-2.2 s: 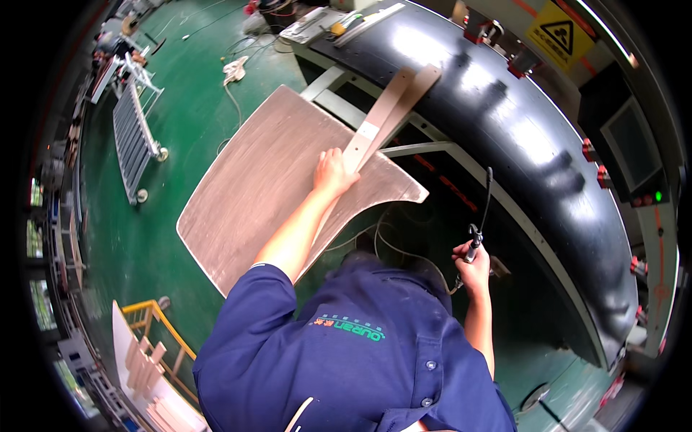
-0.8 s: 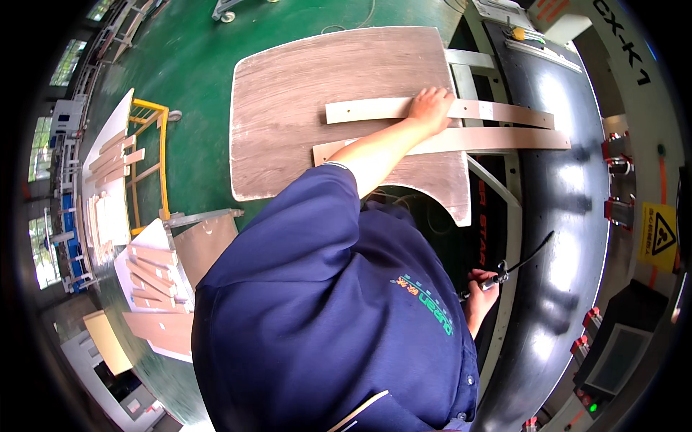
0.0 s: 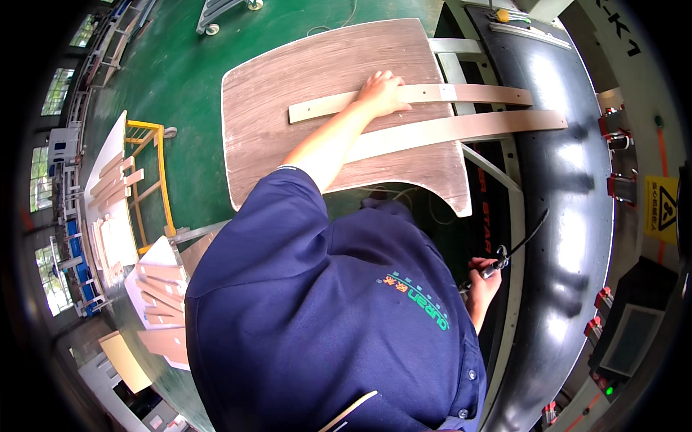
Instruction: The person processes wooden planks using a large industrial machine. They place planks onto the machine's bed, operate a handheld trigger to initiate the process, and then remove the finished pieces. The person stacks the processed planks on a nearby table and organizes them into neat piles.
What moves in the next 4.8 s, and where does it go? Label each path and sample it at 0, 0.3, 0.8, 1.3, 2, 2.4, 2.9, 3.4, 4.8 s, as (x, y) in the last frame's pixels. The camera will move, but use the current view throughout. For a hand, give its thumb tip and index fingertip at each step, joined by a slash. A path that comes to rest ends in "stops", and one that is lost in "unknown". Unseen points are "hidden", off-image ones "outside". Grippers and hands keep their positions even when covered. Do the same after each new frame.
narrow wooden plank: (409, 94) (382, 91) (364, 88) (368, 83) stops
wide wooden plank with white label: (446, 130) (446, 130) (446, 130) (465, 127) (528, 113) (540, 117) (541, 115) (544, 121) (538, 122)
air blow gun with long black nozzle: (501, 262) (500, 257) (498, 244) (480, 238) (478, 240) (551, 249) (553, 224) (554, 215) (544, 202)
left hand: (407, 107)/(401, 85) (370, 108)/(360, 86) (284, 127)/(272, 105) (361, 164)/(355, 136) (448, 124)/(450, 99) (455, 123)/(455, 97) (446, 122)/(447, 96) (455, 134)/(455, 108) (464, 136)/(463, 112)
right hand: (472, 273)/(479, 266) (472, 269)/(478, 263) (472, 259)/(477, 252) (459, 252)/(464, 247) (462, 252)/(470, 251) (540, 243)/(532, 250) (545, 218)/(537, 229) (542, 211)/(536, 220) (531, 198)/(527, 207)

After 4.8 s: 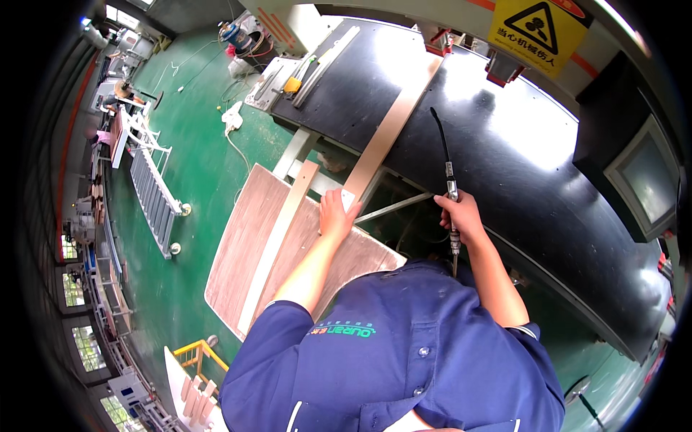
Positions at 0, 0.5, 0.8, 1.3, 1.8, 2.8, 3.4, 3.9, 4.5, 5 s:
air blow gun with long black nozzle: (451, 184) (452, 187) (457, 191) (454, 188) (459, 193) (463, 183) (457, 178) (459, 180) (456, 177) (462, 153)
right hand: (437, 196)/(443, 203) (438, 201)/(443, 207) (443, 203)/(447, 210) (440, 201)/(445, 208) (443, 205)/(449, 212) (447, 193)/(453, 201) (440, 189)/(447, 197) (443, 191)/(449, 198) (440, 189)/(447, 196) (443, 161)/(449, 169)

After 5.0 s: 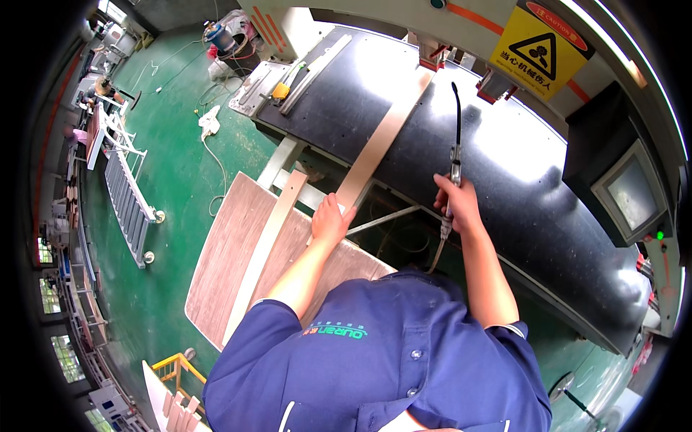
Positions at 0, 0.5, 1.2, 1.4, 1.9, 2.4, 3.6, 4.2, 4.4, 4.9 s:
wide wooden plank with white label: (384, 136) (384, 136) (379, 147) (381, 143) (382, 142) (382, 135) (367, 137) (377, 137) stops
air blow gun with long black nozzle: (455, 167) (438, 86) (426, 85) (422, 133) (465, 206) (505, 202) (547, 325) (486, 274) (491, 268) (477, 262)
left hand: (353, 209)/(335, 200) (354, 209)/(336, 200) (356, 210)/(337, 199) (355, 209)/(337, 199) (354, 211)/(335, 199) (349, 207)/(329, 195) (339, 202)/(318, 187) (345, 205)/(324, 191) stops
right hand: (436, 175)/(441, 182) (415, 97)/(421, 110) (398, 104)/(403, 112) (401, 156)/(406, 161) (444, 212)/(447, 216) (493, 203)/(490, 216) (544, 318)/(531, 327) (478, 283)/(477, 299) (480, 277)/(481, 293) (468, 270)/(472, 285)

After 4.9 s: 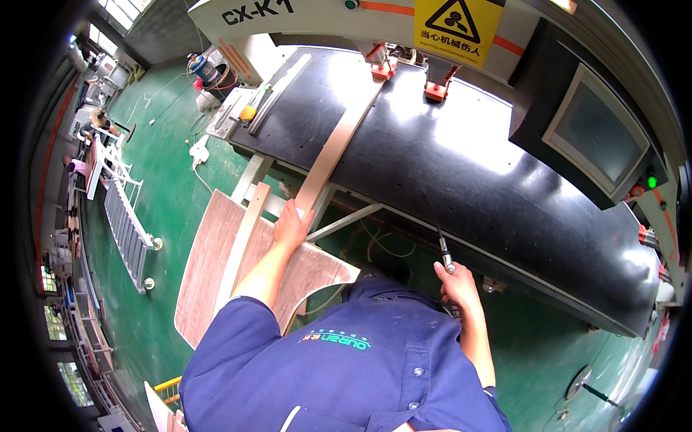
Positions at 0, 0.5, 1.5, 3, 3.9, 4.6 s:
wide wooden plank with white label: (336, 144) (336, 144) (318, 210) (215, 221) (271, 221) (310, 231)
air blow gun with long black nozzle: (446, 255) (458, 246) (442, 253) (447, 257) (457, 258) (455, 254)
left hand: (311, 213)/(292, 202) (311, 213)/(292, 202) (309, 300)/(284, 283) (204, 207)/(203, 206) (272, 206)/(274, 204) (314, 213)/(315, 215)

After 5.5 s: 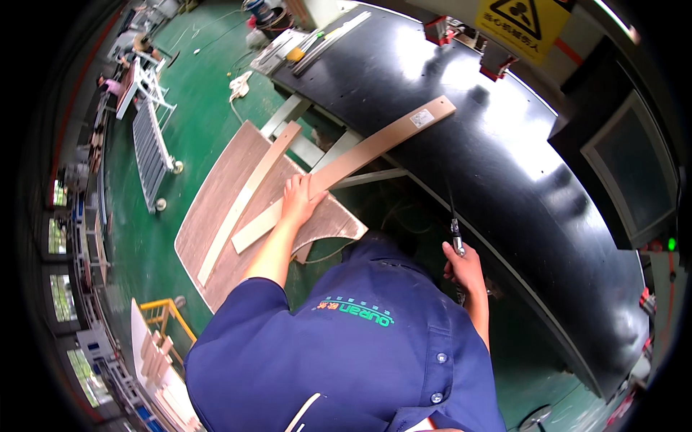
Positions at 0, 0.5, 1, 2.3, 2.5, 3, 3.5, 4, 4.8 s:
wide wooden plank with white label: (341, 167) (368, 124) (381, 106) stops
air blow gun with long black nozzle: (456, 235) (461, 239) (448, 241) (433, 230) (431, 228) (431, 227) (429, 224) stops
left hand: (326, 193)/(310, 173) (370, 138)/(350, 131) (389, 114)/(367, 109) stops
right hand: (445, 244)/(450, 258) (449, 246)/(451, 262) (435, 246)/(436, 261) (417, 236)/(421, 251) (416, 235)/(421, 250) (416, 233)/(420, 247) stops

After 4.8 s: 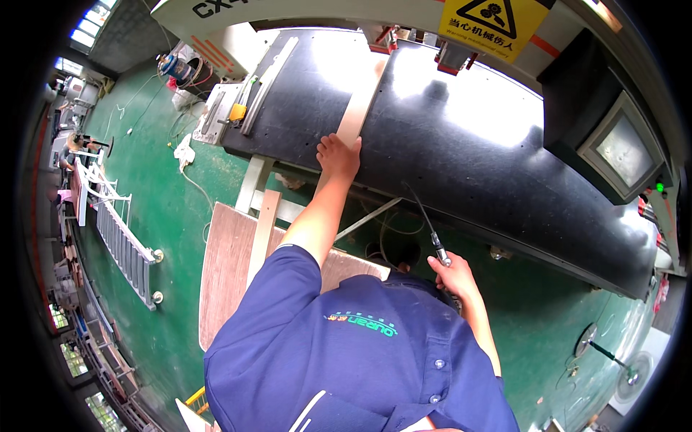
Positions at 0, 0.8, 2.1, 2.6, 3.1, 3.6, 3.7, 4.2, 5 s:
air blow gun with long black nozzle: (439, 247) (438, 239) (401, 83) (387, 73) (383, 111) (451, 179) (465, 176) (486, 209) (449, 239)
right hand: (430, 258)/(437, 268) (428, 251)/(437, 261) (382, 90)/(390, 114) (367, 85)/(370, 105) (368, 128)/(374, 140) (436, 190)/(440, 202) (450, 184)/(452, 198) (474, 216)/(479, 227) (439, 246)/(450, 257)

